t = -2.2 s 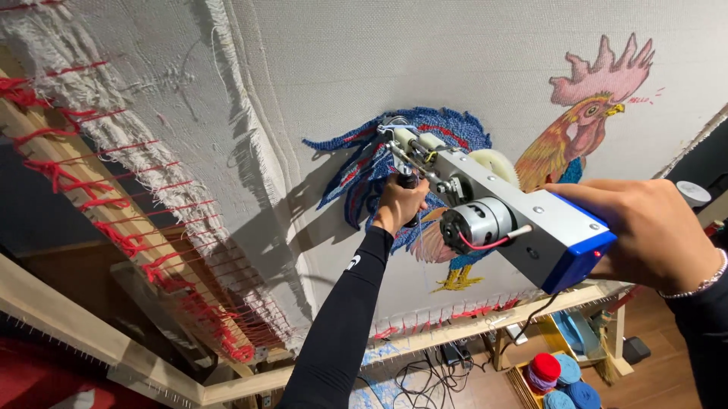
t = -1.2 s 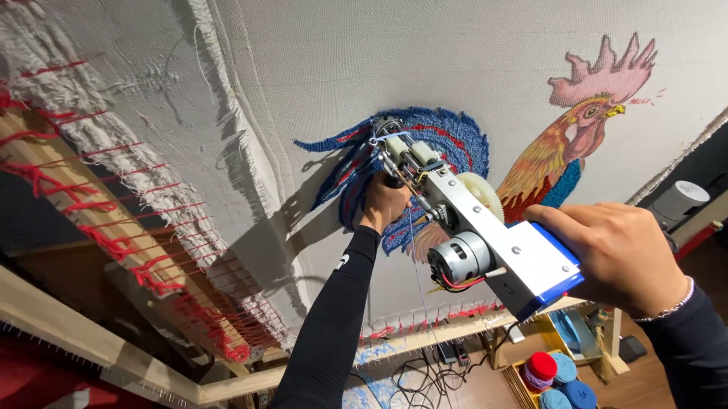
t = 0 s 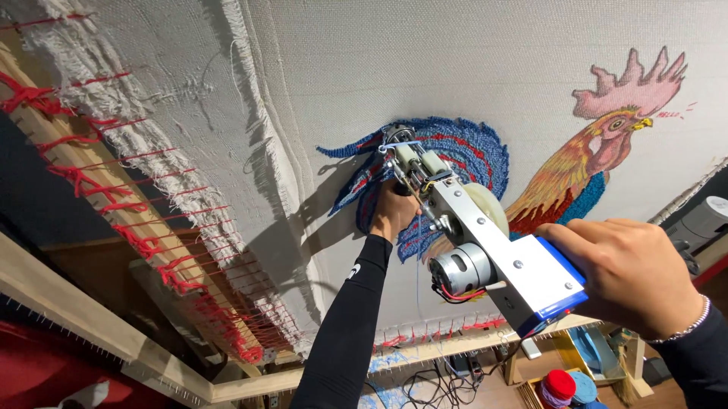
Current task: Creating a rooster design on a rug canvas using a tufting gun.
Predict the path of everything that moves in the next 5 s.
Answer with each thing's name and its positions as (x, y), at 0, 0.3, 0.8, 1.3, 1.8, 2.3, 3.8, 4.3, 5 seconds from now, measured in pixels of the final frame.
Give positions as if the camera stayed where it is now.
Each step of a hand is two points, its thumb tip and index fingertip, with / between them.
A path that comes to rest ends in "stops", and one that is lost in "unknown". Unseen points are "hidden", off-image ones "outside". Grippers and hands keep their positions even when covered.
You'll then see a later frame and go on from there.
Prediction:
silver and blue tufting gun: (483, 239) (481, 237) (478, 239) (489, 233) (481, 239) (528, 237) (577, 233) (571, 224) (572, 219)
left hand: (418, 189)/(419, 196) (415, 187)/(416, 195) (415, 189)/(415, 198) (418, 196)/(415, 191) (419, 206)/(413, 198) (432, 203)/(428, 216) (464, 232)/(464, 232) (465, 223)/(462, 229) (462, 223)/(451, 233)
right hand: (555, 283)/(541, 227) (557, 276)/(540, 229) (554, 264)/(530, 226) (582, 267)/(544, 213) (582, 250)/(538, 213) (580, 277)/(566, 233) (610, 305)/(570, 270) (609, 296)/(567, 263) (609, 290)/(569, 260)

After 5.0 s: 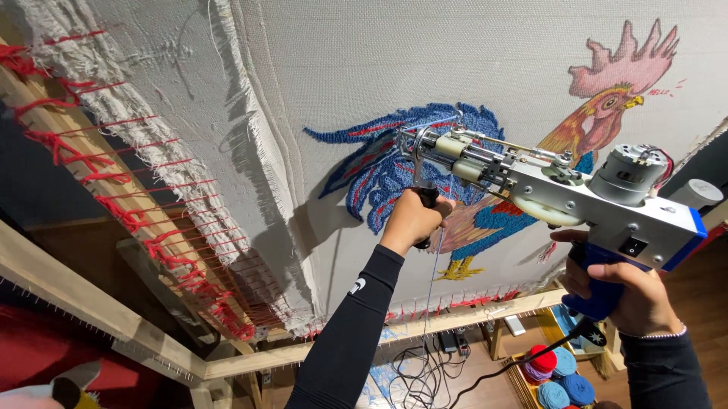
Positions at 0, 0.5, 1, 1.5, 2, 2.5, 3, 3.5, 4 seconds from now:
silver and blue tufting gun: (563, 199) (559, 195) (561, 194) (559, 188) (557, 187) (557, 184) (552, 183) (549, 181) (492, 201)
left hand: (453, 205)/(442, 215) (455, 202)/(442, 212) (456, 201)/(446, 211) (453, 193)/(445, 205) (448, 196)/(447, 202) (447, 199)/(441, 202) (448, 195)/(438, 203) (443, 177)/(438, 198) (409, 163)/(405, 173)
right hand: (598, 269)/(559, 240) (596, 268)/(555, 236) (601, 266)/(557, 234) (594, 261)/(558, 233) (591, 262)/(556, 233) (590, 260)/(556, 232) (586, 259)/(555, 233) (569, 258)/(555, 214) (570, 248)/(535, 177)

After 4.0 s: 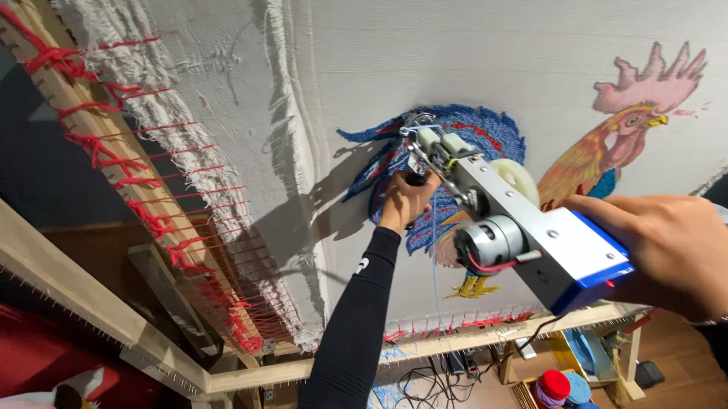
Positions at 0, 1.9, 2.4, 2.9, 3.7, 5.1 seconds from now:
silver and blue tufting gun: (518, 218) (543, 236) (587, 229) (559, 230) (382, 250) (377, 275)
left hand: (430, 177)/(425, 187) (449, 194)/(449, 208) (493, 215)/(492, 221) (458, 235)/(458, 226) (319, 256)/(322, 266) (309, 269)/(311, 272)
right hand: (602, 268)/(566, 197) (594, 292)/(580, 235) (627, 304)/(616, 281) (609, 299)/(562, 272) (402, 148)/(403, 144) (391, 149)/(397, 144)

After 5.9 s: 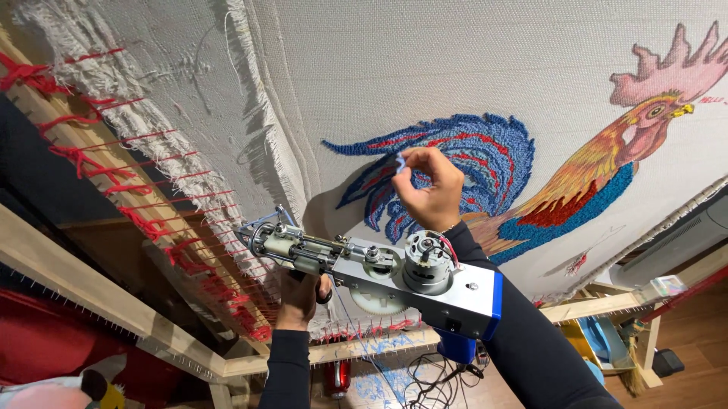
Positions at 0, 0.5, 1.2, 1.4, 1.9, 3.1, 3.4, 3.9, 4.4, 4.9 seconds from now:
silver and blue tufting gun: (384, 279) (388, 281) (394, 279) (408, 266) (523, 251) (581, 252) (585, 251) (584, 245) (587, 241) (588, 239)
left hand: (316, 263)/(318, 269) (320, 266)/(322, 269) (326, 267)/(327, 270) (335, 262)/(333, 265) (420, 231)/(423, 237) (465, 229)/(472, 232) (466, 229)/(469, 237) (467, 228)/(472, 230) (459, 235)/(460, 238) (465, 230)/(463, 235)
right hand: (405, 165)/(410, 162) (402, 157)/(405, 147) (413, 175)/(419, 146) (481, 224)/(449, 209) (554, 322)/(533, 304) (604, 340)/(563, 310) (612, 340)/(574, 306) (616, 334)/(572, 300) (623, 331)/(575, 294) (625, 329)/(577, 292)

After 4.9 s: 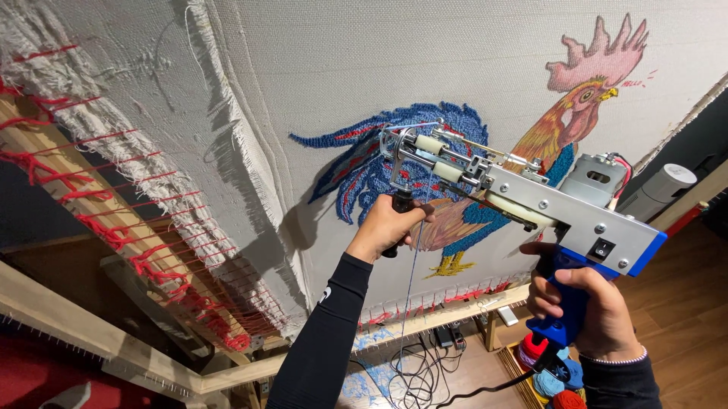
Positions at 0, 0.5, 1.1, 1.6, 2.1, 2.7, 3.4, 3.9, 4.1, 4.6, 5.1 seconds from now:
silver and blue tufting gun: (529, 202) (528, 183) (490, 194) (500, 198) (490, 197) (486, 198) (478, 201) (559, 180) (576, 189) (571, 193) (548, 188)
left hand: (425, 209)/(424, 214) (430, 188)/(429, 195) (413, 163)/(410, 178) (423, 152)/(420, 171) (419, 154)/(420, 162) (415, 159)/(410, 160) (411, 170)/(408, 181) (462, 183)/(463, 180) (481, 183)/(477, 178) (470, 197)/(470, 184) (448, 181)/(435, 175)
right hand: (564, 274)/(525, 250) (552, 259)/(524, 232) (565, 221)/(544, 170) (565, 213)/(551, 184) (565, 201)/(535, 171) (564, 206)/(532, 168) (563, 213)/(526, 171) unknown

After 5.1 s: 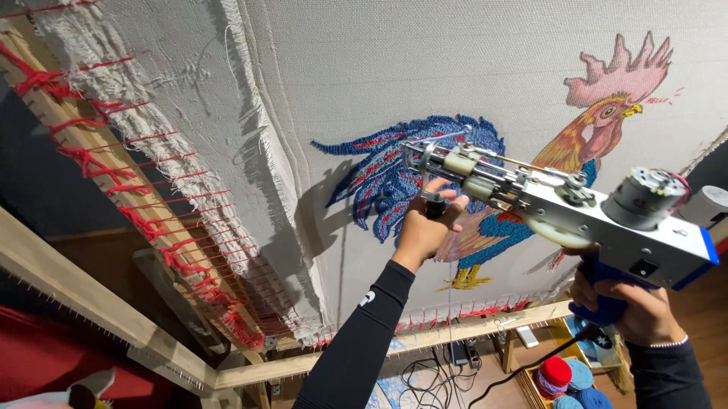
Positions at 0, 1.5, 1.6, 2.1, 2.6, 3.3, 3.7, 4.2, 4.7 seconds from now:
silver and blue tufting gun: (569, 214) (564, 189) (564, 189) (562, 186) (522, 197) (491, 223) (486, 222) (575, 224) (582, 233)
left hand: (465, 201)/(453, 194) (450, 206)/(458, 208) (452, 204)/(454, 212) (460, 192)/(449, 216) (443, 179)/(445, 186) (418, 177)/(413, 194) (415, 177)/(403, 197) (467, 201)/(475, 203) (468, 223)/(463, 197)
right hand: (610, 288)/(585, 257) (605, 263)/(569, 233) (604, 263)/(568, 233) (602, 255)/(567, 224) (577, 253)/(575, 200) (552, 263)/(539, 213) (541, 269)/(532, 217) (607, 297)/(599, 277) (615, 311)/(589, 283)

